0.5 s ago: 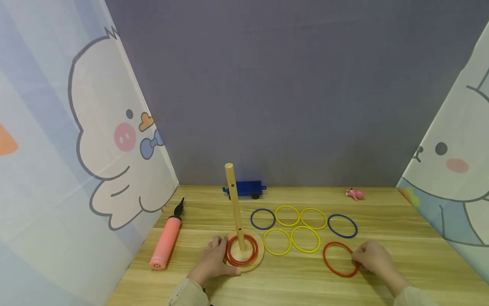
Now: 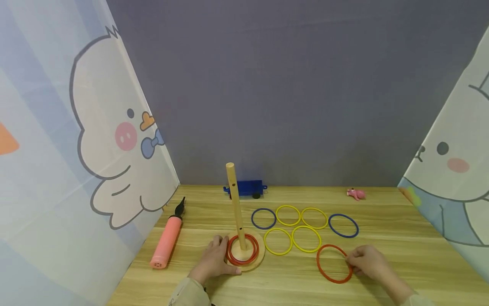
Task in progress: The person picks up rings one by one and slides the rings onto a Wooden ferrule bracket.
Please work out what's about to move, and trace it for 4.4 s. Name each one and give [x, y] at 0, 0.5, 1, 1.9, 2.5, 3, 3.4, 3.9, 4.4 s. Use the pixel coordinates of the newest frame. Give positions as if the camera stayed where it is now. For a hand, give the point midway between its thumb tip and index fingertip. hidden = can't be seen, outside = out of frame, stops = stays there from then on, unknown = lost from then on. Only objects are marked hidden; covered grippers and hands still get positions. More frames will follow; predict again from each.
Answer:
red plastic ring: [335, 264] [318, 269] [302, 267] [281, 259] [267, 254] [259, 243] [254, 233] [249, 221] [243, 200]
right hand: [352, 268] [334, 268] [316, 264] [294, 255] [280, 248] [273, 237] [269, 228] [265, 216] [262, 196]

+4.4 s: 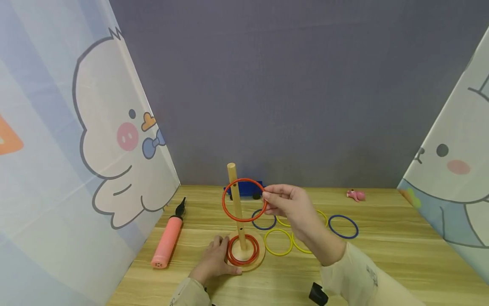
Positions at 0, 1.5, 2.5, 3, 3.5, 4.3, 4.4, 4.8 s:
red plastic ring: [244, 200] [244, 195] [246, 217] [248, 230] [244, 245] [244, 248] [249, 249] [249, 249]
right hand: [262, 196] [260, 194] [260, 216] [260, 229] [256, 243] [261, 249] [266, 249] [289, 248]

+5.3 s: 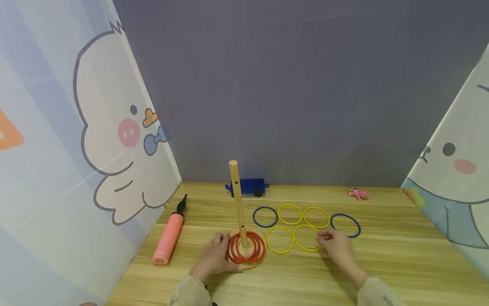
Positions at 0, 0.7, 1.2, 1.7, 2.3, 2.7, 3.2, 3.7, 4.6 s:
yellow plastic ring: [308, 238] [308, 239] [309, 242] [315, 258] [322, 275] [313, 280] [298, 276] [284, 274] [265, 260]
right hand: [320, 243] [325, 251] [329, 254] [333, 259] [333, 269] [326, 278] [313, 279] [298, 275] [281, 261]

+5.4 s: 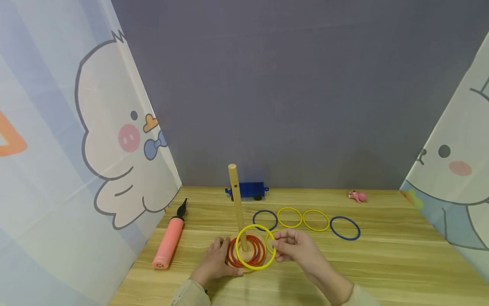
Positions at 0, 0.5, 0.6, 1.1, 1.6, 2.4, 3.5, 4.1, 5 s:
yellow plastic ring: [256, 247] [252, 235] [251, 232] [248, 218] [243, 200] [242, 177] [246, 218] [246, 241] [249, 249]
right hand: [272, 248] [269, 235] [268, 233] [266, 219] [262, 201] [261, 177] [261, 220] [258, 242] [271, 244]

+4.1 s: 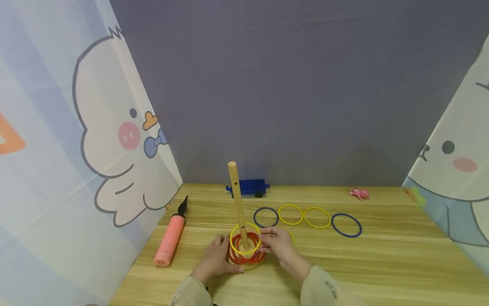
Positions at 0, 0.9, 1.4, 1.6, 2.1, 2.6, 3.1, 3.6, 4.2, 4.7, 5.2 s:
yellow plastic ring: [280, 241] [280, 241] [280, 240] [280, 240] [290, 254] [298, 258] [299, 260] stops
right hand: [259, 239] [271, 242] [291, 240] [295, 245] [307, 255] [314, 259] [315, 264] stops

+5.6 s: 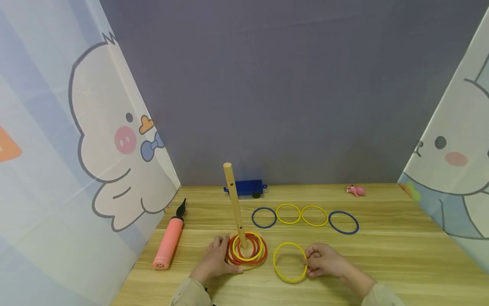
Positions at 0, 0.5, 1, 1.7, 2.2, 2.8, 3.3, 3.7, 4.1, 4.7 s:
yellow plastic ring: [290, 262] [285, 257] [282, 250] [278, 241] [275, 236] [270, 232] [264, 225] [260, 216] [253, 206] [243, 191]
right hand: [306, 268] [302, 264] [300, 256] [296, 248] [293, 242] [288, 237] [283, 230] [278, 222] [272, 211] [263, 196]

